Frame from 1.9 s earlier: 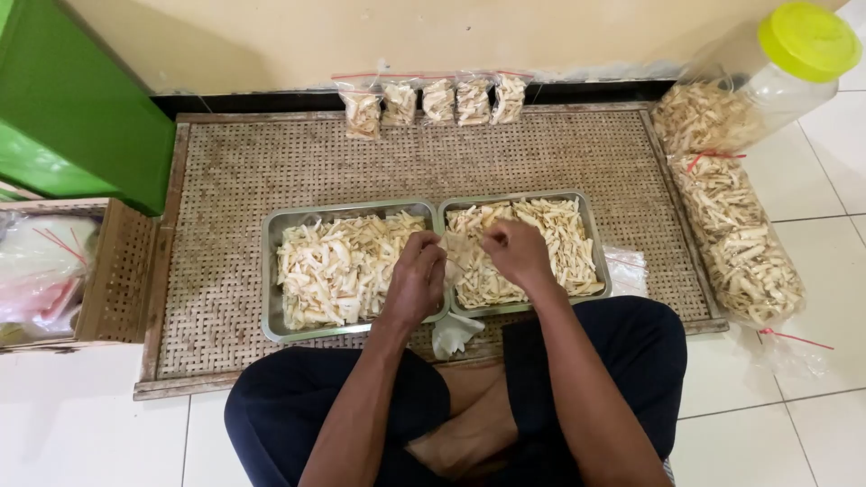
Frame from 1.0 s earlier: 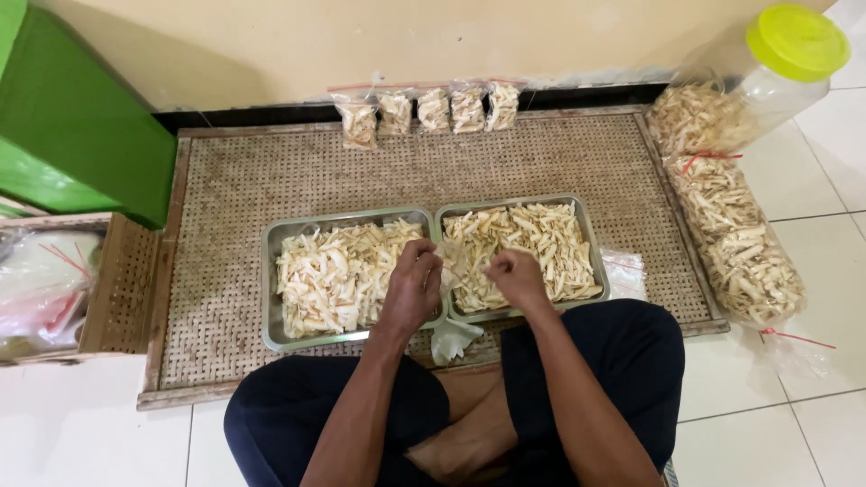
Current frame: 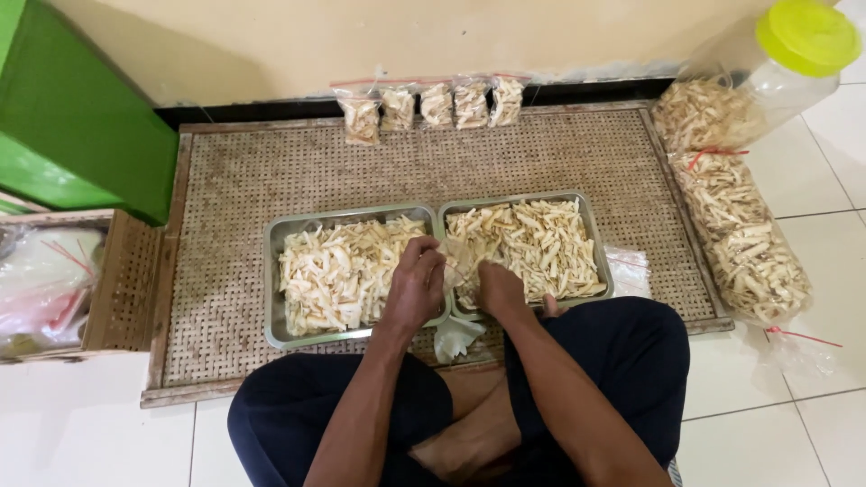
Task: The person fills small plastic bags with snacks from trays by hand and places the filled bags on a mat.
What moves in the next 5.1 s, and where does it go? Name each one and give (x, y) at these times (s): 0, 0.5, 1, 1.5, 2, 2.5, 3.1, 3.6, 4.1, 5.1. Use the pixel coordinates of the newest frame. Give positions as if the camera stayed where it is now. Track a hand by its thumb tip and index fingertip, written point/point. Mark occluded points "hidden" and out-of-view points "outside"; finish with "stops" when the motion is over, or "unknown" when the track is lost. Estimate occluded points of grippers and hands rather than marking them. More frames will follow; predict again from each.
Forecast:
right hand: (478, 291)/(485, 277) (494, 272)/(493, 263) (470, 245)/(474, 245) (466, 258)/(468, 253) (463, 248)/(458, 249) (461, 248)/(451, 230) (472, 241)/(471, 237) (466, 308)/(481, 281) (482, 287)/(484, 282) (462, 247)/(462, 241)

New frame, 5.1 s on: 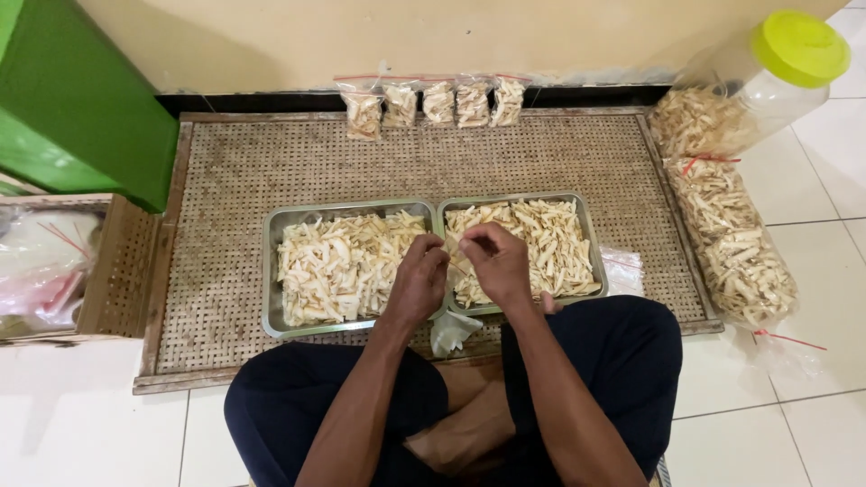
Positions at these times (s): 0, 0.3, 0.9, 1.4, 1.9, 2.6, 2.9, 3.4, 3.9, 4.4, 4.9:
right hand: (463, 244)/(463, 238) (461, 250)/(458, 248) (462, 248)/(457, 249) (463, 237)/(461, 236) (462, 306)/(474, 284) (492, 269)/(491, 264) (473, 240)/(473, 234) (468, 253)/(470, 255) (465, 247)/(466, 242) (480, 265)/(484, 269) (470, 295)/(476, 291)

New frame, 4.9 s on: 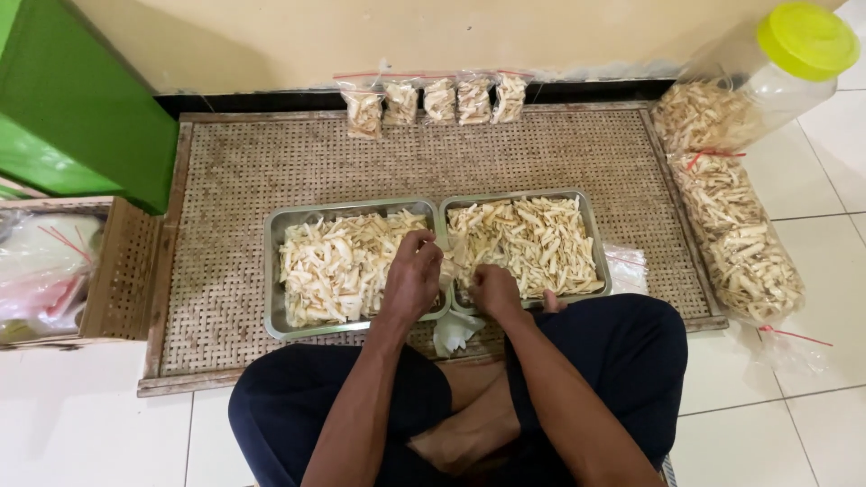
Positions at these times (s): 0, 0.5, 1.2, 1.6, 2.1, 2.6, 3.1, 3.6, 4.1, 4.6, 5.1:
right hand: (471, 292)/(477, 287) (486, 238)/(491, 235) (473, 302)/(487, 284) (485, 283)/(485, 280) (486, 272)/(489, 266) (501, 242)/(503, 236) (458, 242)/(460, 234) (479, 248)/(481, 246) (469, 283)/(469, 264) (487, 263)/(487, 264) (466, 249)/(463, 245)

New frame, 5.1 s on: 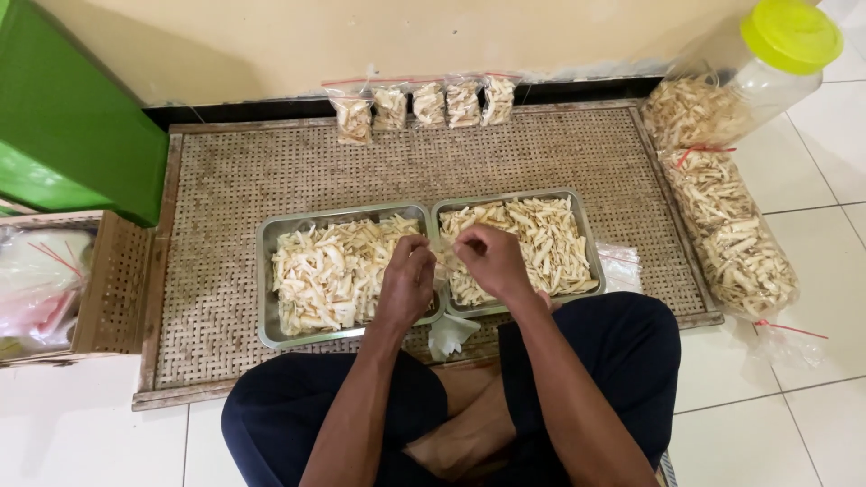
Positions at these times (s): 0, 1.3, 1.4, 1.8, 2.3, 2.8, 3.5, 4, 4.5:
right hand: (459, 252)/(456, 248) (478, 288)/(483, 285) (483, 279)/(488, 278) (453, 258)/(453, 249) (465, 285)/(477, 263) (484, 275)/(482, 273) (468, 258)/(465, 262) (447, 245)/(446, 246) (447, 237)/(444, 231)

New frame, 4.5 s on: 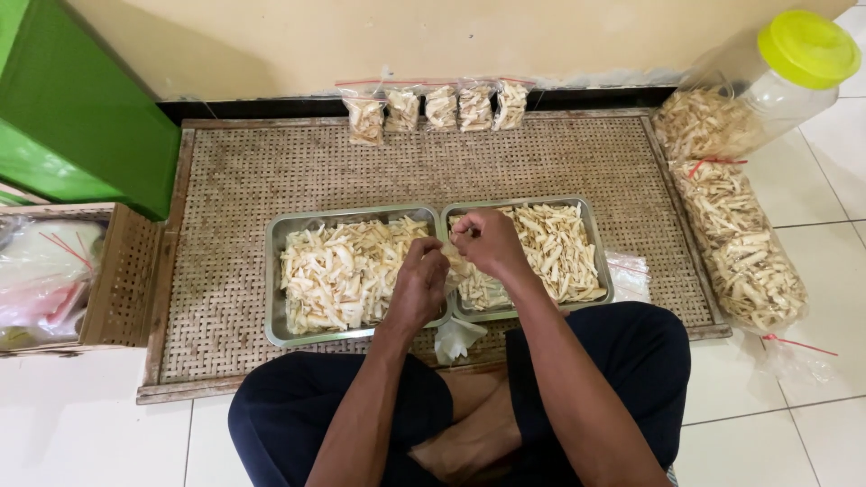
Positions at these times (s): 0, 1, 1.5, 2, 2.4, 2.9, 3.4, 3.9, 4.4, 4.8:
small clear zip bag: (456, 261) (454, 258) (443, 255) (439, 258) (435, 249) (430, 253) (430, 253) (437, 250) (441, 252) (433, 248)
left hand: (446, 265)/(447, 270) (428, 263)/(430, 238) (405, 243)/(434, 238) (402, 241)/(417, 246) (414, 248)/(414, 238) (405, 253)/(406, 246) (403, 254)/(403, 249) (411, 250)/(410, 244) (414, 251)/(412, 247) (407, 237)/(414, 240)
right hand: (458, 241)/(456, 236) (473, 250)/(464, 249) (473, 241)/(456, 242) (441, 271)/(447, 249) (466, 234)/(462, 237) (462, 294)/(479, 286) (493, 281)/(497, 288) (493, 247)/(501, 256) (459, 235)/(450, 231) (438, 257)/(449, 245)

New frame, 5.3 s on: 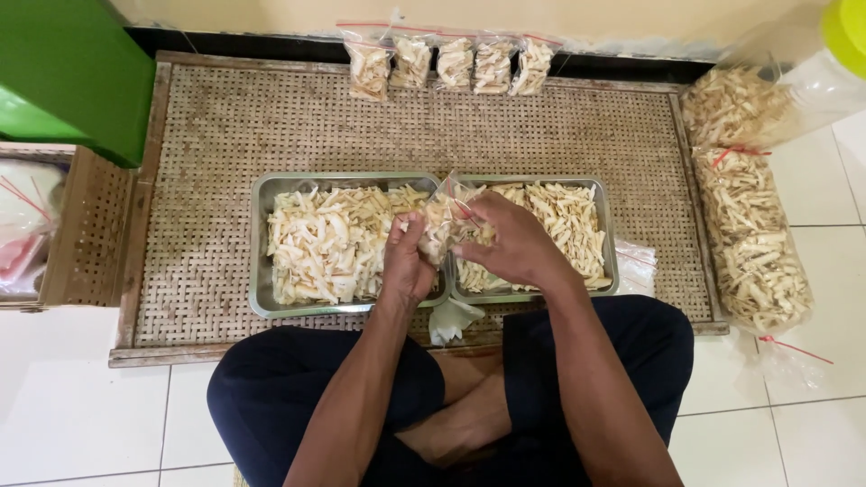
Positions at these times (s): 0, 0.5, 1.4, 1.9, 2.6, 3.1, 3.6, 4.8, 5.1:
small clear zip bag: (444, 222) (447, 230) (444, 233) (448, 238) (458, 241) (460, 241) (459, 240) (466, 249) (467, 252)
left hand: (413, 215)/(415, 224) (493, 253)/(444, 194) (483, 242)/(431, 206) (481, 253)/(443, 211) (487, 257)/(457, 217) (483, 255)/(451, 212) (484, 256)/(453, 214) (449, 225)/(446, 225) (449, 224)/(451, 227)
right hand: (463, 247)/(464, 215) (462, 244)/(456, 240) (476, 277)/(501, 281) (496, 271)/(503, 282) (472, 245)/(482, 252) (481, 249)/(495, 260) (480, 248)/(490, 257) (489, 229)/(485, 225) (487, 231)/(485, 234)

